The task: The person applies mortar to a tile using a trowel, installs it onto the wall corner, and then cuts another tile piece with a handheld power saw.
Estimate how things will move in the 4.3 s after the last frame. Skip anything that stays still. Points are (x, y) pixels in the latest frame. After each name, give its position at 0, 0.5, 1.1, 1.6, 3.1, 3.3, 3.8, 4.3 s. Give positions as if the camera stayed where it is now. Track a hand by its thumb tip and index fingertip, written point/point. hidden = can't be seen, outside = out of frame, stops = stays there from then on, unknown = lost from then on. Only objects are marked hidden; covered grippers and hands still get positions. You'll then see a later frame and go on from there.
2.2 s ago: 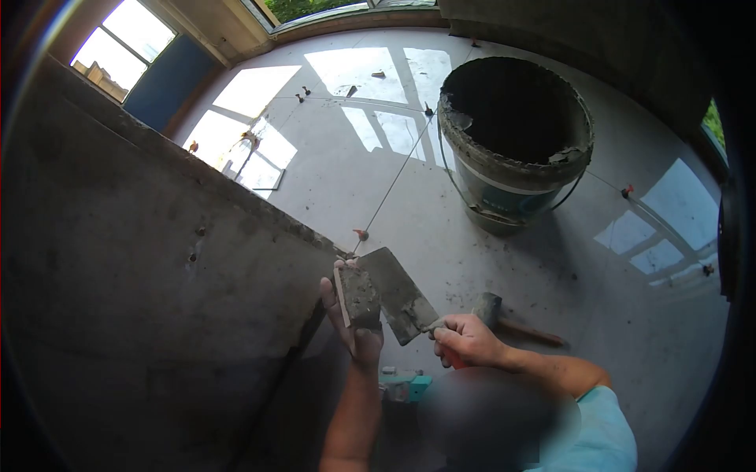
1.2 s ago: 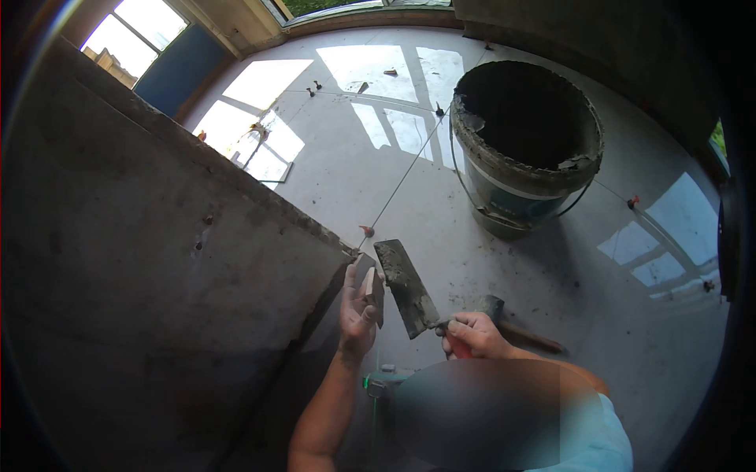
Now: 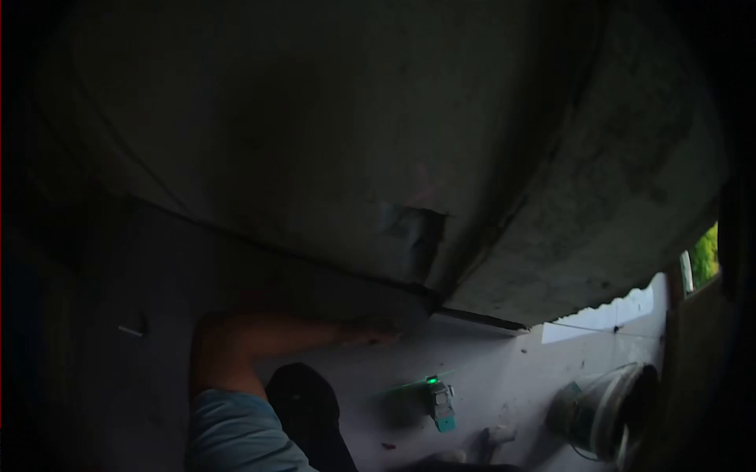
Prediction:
small grey tile piece: outside outside hidden (35, 362) hidden hidden hidden hidden

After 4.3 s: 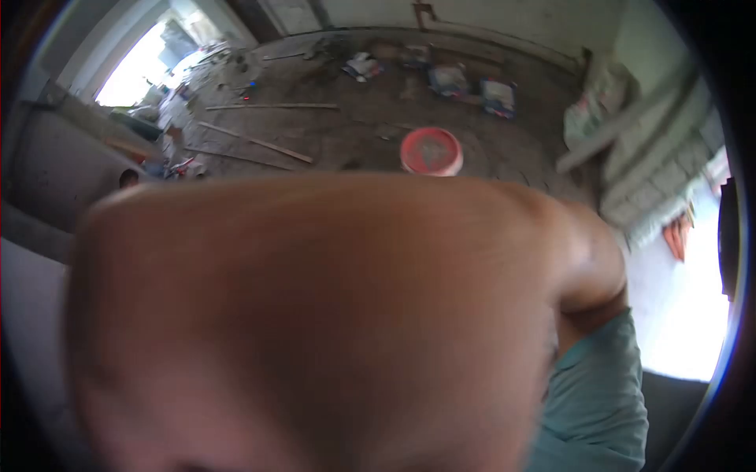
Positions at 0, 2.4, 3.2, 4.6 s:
small grey tile piece: hidden (171, 98) hidden (183, 46)
left hand: (358, 414)/(356, 415) (172, 95)/(171, 99) (169, 98)/(172, 102) (180, 46)/(183, 47)
right hand: (300, 463)/(281, 432) (232, 71)/(235, 72) (200, 63)/(201, 63) (184, 45)/(184, 46)

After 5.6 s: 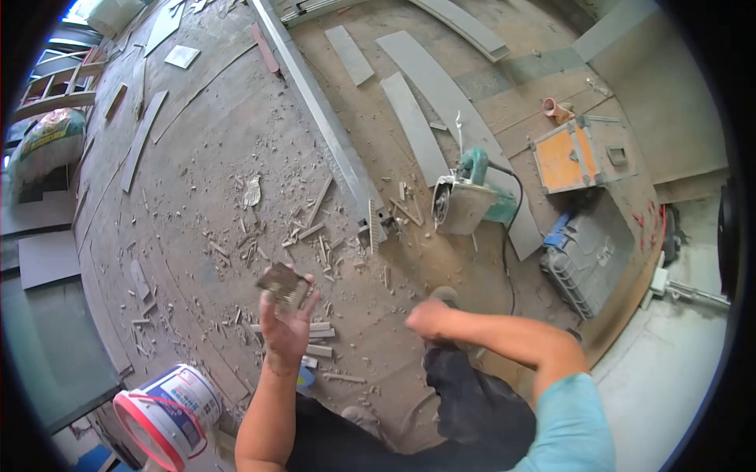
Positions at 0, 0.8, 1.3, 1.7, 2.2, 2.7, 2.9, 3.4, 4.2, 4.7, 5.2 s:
small grey tile piece: (283, 287) (355, 252) (358, 246) stops
teal and grey handheld power saw: (472, 199) (471, 201) (472, 254) (428, 198) (400, 196) (392, 196) (392, 196) (393, 200) (396, 206) (398, 209) (400, 214)
left hand: (265, 294)/(279, 265) (367, 280)/(344, 234) (368, 275)/(348, 230) (367, 276)/(348, 229) (367, 277)/(349, 232) (367, 277)/(349, 231) (366, 277)/(349, 232) (364, 276)/(351, 235) stops
right hand: (405, 328)/(405, 328) (481, 163)/(491, 157) (485, 248)/(483, 237) (453, 224)/(450, 198) (415, 221)/(414, 203) (405, 218)/(403, 203) (404, 217)/(403, 202) (407, 220)/(406, 203) (410, 222)/(408, 207) (411, 226)/(411, 211) (415, 233)/(414, 218)

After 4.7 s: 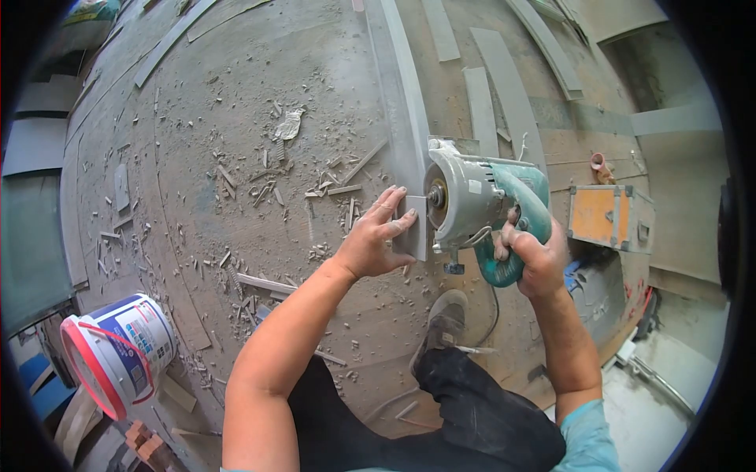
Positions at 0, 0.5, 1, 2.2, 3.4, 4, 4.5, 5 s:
teal and grey handheld power saw: (484, 206) (483, 212) (483, 218) (482, 234) (483, 243) (483, 252) (482, 234) (482, 221)
right hand: (514, 233)/(511, 217) (514, 241)/(510, 225) (512, 250)/(508, 232) (507, 268)/(505, 252) (506, 277)/(505, 262) (506, 287)/(505, 270) (511, 269)/(508, 246) (510, 255)/(508, 233)

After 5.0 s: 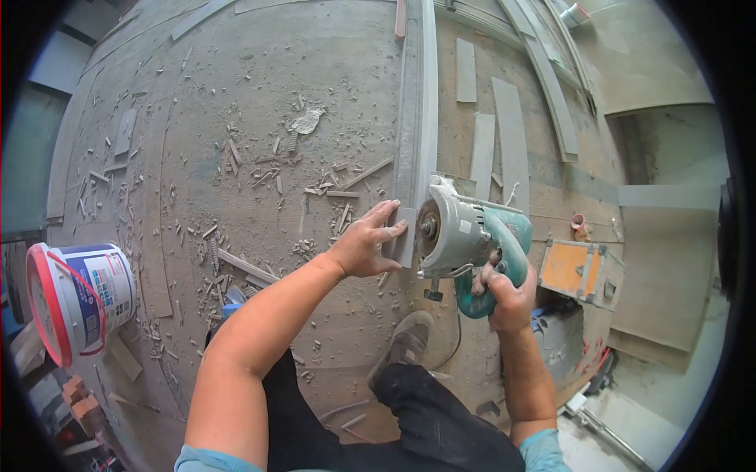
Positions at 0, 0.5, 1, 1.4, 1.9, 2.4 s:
small grey tile piece: (402, 236) (402, 236) (401, 236) (401, 236) (402, 237) (401, 218)
teal and grey handheld power saw: (472, 242) (472, 236) (473, 230) (474, 226) (522, 289) (484, 272)
right hand: (492, 274)/(492, 256) (493, 269)/(494, 251) (494, 262)/(492, 245) (488, 251)/(488, 237) (534, 282)/(531, 276) (513, 251)/(509, 256)

